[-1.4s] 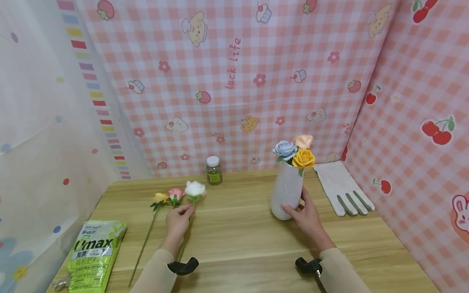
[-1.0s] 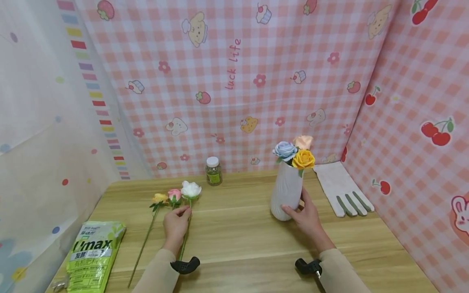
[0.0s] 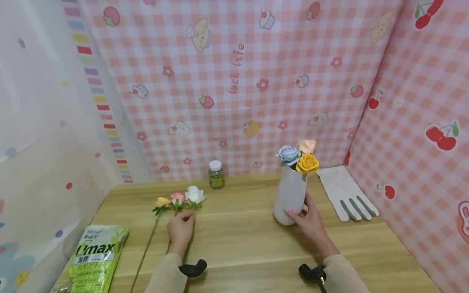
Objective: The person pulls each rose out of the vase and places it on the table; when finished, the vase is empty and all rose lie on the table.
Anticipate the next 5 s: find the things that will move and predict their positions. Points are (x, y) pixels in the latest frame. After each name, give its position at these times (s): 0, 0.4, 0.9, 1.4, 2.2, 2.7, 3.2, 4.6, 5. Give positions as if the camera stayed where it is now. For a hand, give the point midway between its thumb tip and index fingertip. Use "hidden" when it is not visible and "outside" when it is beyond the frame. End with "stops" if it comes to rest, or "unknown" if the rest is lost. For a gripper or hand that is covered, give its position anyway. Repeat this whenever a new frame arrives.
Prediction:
left hand: (195, 211) (195, 211) (195, 213) (196, 229) (198, 233) (189, 232) (187, 232) (243, 181) (271, 167)

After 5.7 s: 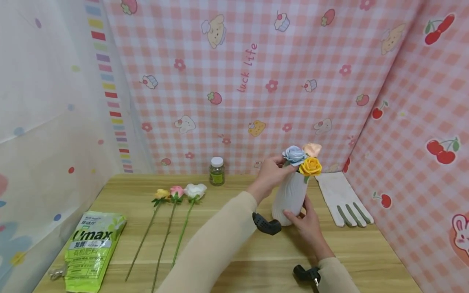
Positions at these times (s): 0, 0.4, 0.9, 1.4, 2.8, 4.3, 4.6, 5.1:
blue rose: (294, 155) (293, 155) (289, 145) (286, 150) (250, 137) (210, 209) (214, 215) (214, 219)
left hand: (292, 163) (294, 160) (291, 151) (286, 162) (244, 133) (208, 188) (213, 197) (215, 201)

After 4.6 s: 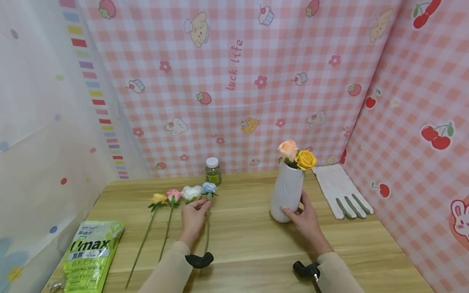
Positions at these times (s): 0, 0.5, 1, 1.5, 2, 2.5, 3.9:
peach rose: (288, 151) (288, 151) (288, 151) (288, 151) (288, 151) (288, 151) (277, 146)
left hand: (210, 198) (211, 202) (210, 202) (210, 203) (210, 203) (211, 194) (288, 158)

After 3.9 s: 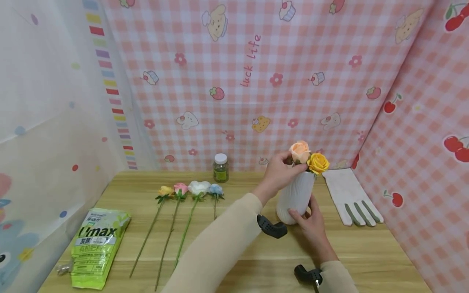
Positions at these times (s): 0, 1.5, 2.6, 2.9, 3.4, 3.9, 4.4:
peach rose: (300, 152) (295, 149) (286, 139) (281, 134) (247, 137) (210, 161) (217, 203)
left hand: (300, 160) (297, 157) (294, 148) (284, 138) (240, 131) (205, 153) (214, 183)

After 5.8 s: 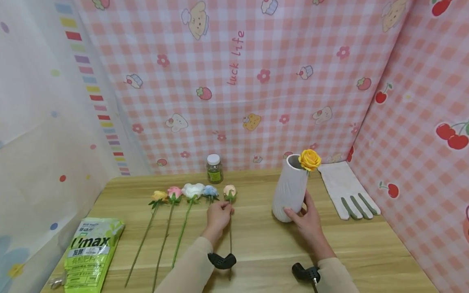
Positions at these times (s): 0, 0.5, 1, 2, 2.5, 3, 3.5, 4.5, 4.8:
peach rose: (230, 223) (230, 225) (229, 228) (226, 225) (224, 204) stops
left hand: (230, 202) (228, 206) (229, 226) (226, 224) (232, 197) (280, 169) (296, 164) (303, 164) (302, 162)

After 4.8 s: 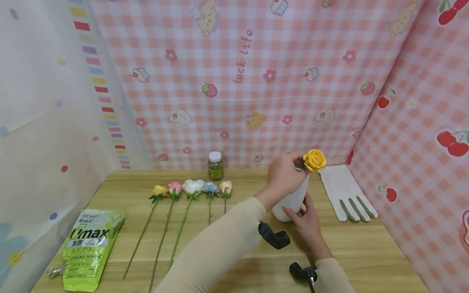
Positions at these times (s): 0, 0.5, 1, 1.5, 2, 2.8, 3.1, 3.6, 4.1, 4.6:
large yellow rose: (314, 160) (317, 157) (311, 153) (307, 158) (297, 148) (253, 133) (228, 137) (210, 172) (230, 204) (245, 223)
left hand: (305, 163) (308, 163) (305, 161) (300, 161) (295, 155) (246, 130) (216, 129) (203, 150) (227, 174) (245, 195)

